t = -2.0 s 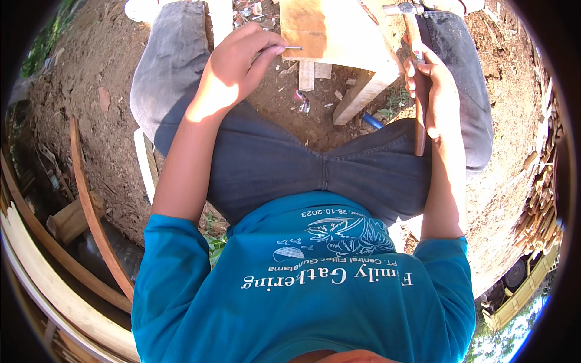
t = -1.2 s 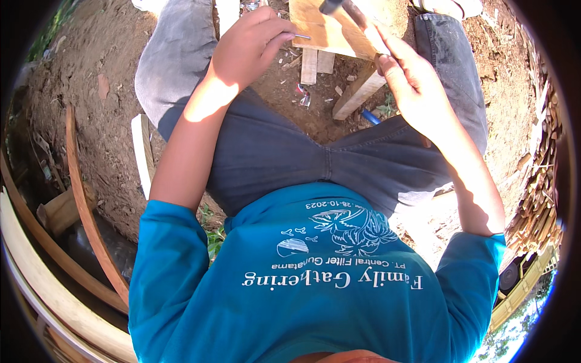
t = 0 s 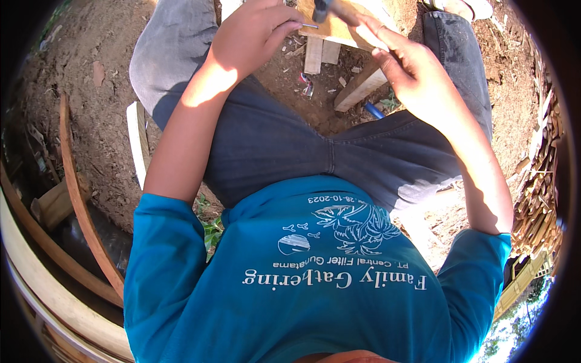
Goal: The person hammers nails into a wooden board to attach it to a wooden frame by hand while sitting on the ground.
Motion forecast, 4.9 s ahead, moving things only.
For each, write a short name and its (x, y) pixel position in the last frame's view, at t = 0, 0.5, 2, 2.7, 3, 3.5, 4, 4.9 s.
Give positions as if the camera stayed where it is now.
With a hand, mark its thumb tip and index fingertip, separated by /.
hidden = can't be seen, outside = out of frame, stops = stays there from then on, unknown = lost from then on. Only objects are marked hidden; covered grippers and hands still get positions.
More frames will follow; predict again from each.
wooden-handled hammer: (370, 36) (390, 23) (416, 51) (432, 53) (445, 52) (413, 35) (403, 36) (377, 32)
metal nail: (310, 25) (309, 25) (304, 16) (310, 43) (310, 37) (306, 53) stops
wooden board with attached frame: (345, 25) (345, 25) (352, 23) (346, 25) (343, 30) (340, 38) (346, 39) (346, 39)
left hand: (296, 22)/(298, 18) (294, 23)/(297, 18) (292, 19)/(297, 19) (300, 45)/(299, 40) (300, 42)/(300, 39) (292, 56)/(298, 50) (294, 61)/(302, 55) (295, 61)/(300, 54)
right hand: (376, 50)/(361, 20) (380, 40)/(370, 8) (404, 44)/(400, 34) (415, 42)/(417, 43) (422, 42)/(422, 30) (394, 39)/(390, 29) (387, 42)/(381, 34) (381, 67)/(368, 42)

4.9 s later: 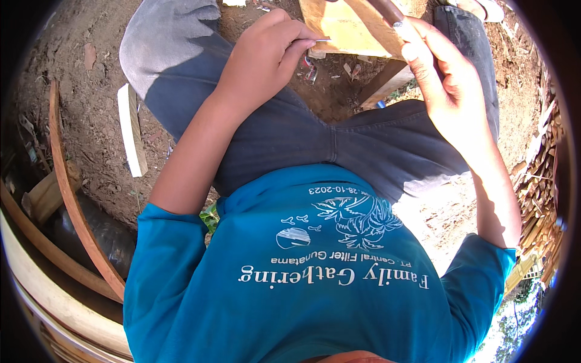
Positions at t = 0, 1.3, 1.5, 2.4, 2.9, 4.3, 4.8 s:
wooden-handled hammer: (399, 23) (431, 93) (431, 89) (487, 116) (476, 108) (447, 87) (437, 82)
metal nail: (321, 40) (320, 13) (322, 14) (312, 30) (313, 33) hidden hidden
left hand: (307, 43)/(313, 36) (316, 23)/(317, 20) (318, 23)/(319, 20) (301, 37)/(303, 28) (301, 37)/(307, 28) (327, 22)/(326, 20) (324, 21)/(322, 18)
right hand: (401, 59)/(388, 31) (432, 97)/(419, 74) (430, 91)/(416, 72) (496, 114)/(487, 90) (481, 107)/(472, 80) (452, 79)/(439, 55) (440, 77)/(426, 51)

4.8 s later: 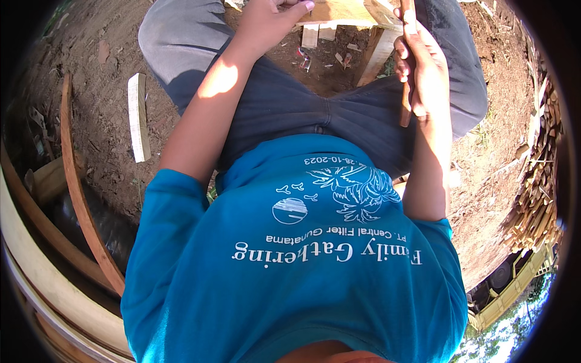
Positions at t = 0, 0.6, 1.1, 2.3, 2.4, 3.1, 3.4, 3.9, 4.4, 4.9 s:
wooden-handled hammer: (409, 38) (407, 39) (402, 40) (346, 14) (361, 7) (351, 10) (357, 10) (359, 13) (356, 55) (398, 67)
left hand: (306, 4)/(304, 2) (292, 11)/(294, 6) (289, 17)/(298, 11) (284, 17)/(276, 9) (286, 18)/(276, 9) (286, 19)/(275, 10) (286, 19)/(275, 10) (288, 20)/(275, 11) outside (301, 1)/(314, 5)
right hand: (409, 31)/(395, 15) (406, 30)/(391, 14) (400, 28)/(386, 15) (354, 19)/(345, 19) (359, 17)/(349, 15) (358, 17)/(345, 7) (358, 19)/outside (357, 16)/(344, 7) outside (391, 3)/(397, 4)

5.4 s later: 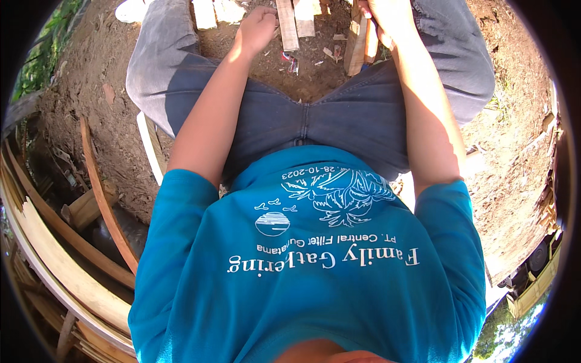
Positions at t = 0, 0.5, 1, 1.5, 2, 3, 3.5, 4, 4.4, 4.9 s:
wooden-handled hammer: (370, 38) (371, 40) (371, 35) (373, 54) (368, 30) outside outside outside (383, 8) (384, 13)
wooden board with attached frame: (354, 36) (369, 44) outside outside outside outside outside outside stops
short wooden leg block: (287, 24) (289, 27) (272, 41) (261, 48) (312, 34) (298, 37) (288, 32) (296, 20) stops
left hand: (277, 24)/(275, 11) (282, 31)/(296, 28) (271, 55)/(258, 27) (195, 39)/(213, 33) (289, 53)/(306, 68) (315, 22)/(292, 8) (306, 13)/(288, 7) (314, 5)/outside stops

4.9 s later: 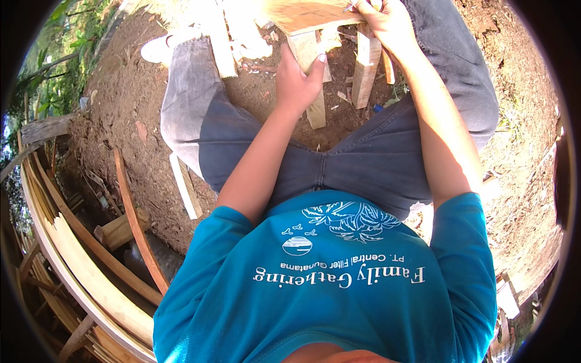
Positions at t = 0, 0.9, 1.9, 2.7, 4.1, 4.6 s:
metal nail: (350, 6) (345, 9) hidden hidden hidden (311, 18)
wooden board with attached frame: (310, 15) (309, 17) (315, 22) (316, 22) (311, 23) (293, 16)
left hand: (323, 57)/(303, 47) (321, 57)/(300, 46) (318, 53)/(281, 21) (318, 43)/(292, 22) (315, 37)/(283, 18) (317, 42)/(289, 22)
right hand: outside outside (352, 1)/outside (350, 1)/outside (350, 2)/outside (307, 5)/outside

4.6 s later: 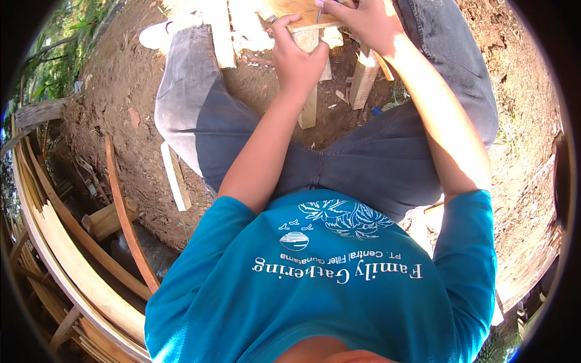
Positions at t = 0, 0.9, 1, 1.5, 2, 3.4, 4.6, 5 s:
wooden-handled hammer: (381, 62) (356, 54) (358, 56) (365, 58) (365, 58) (364, 56) (446, 67) (438, 40)
metal nail: (319, 15) (302, 17) (300, 17) (298, 17) (298, 16) hidden outside (290, 2)
wooden board with attached frame: (300, 12) (300, 21) (303, 21) (304, 21) (302, 21) (328, 6) stops
left hand: (322, 40)/(295, 17) (320, 32)/(285, 15) (319, 33)/(285, 16) (319, 37)/(288, 16) (322, 36)/(289, 15) (285, 30)/(289, 8) (298, 8)/(294, 5) (298, 10)/(299, 12)
right hand: (316, 1)/outside outside outside outside outside (292, 0)/outside outside outside

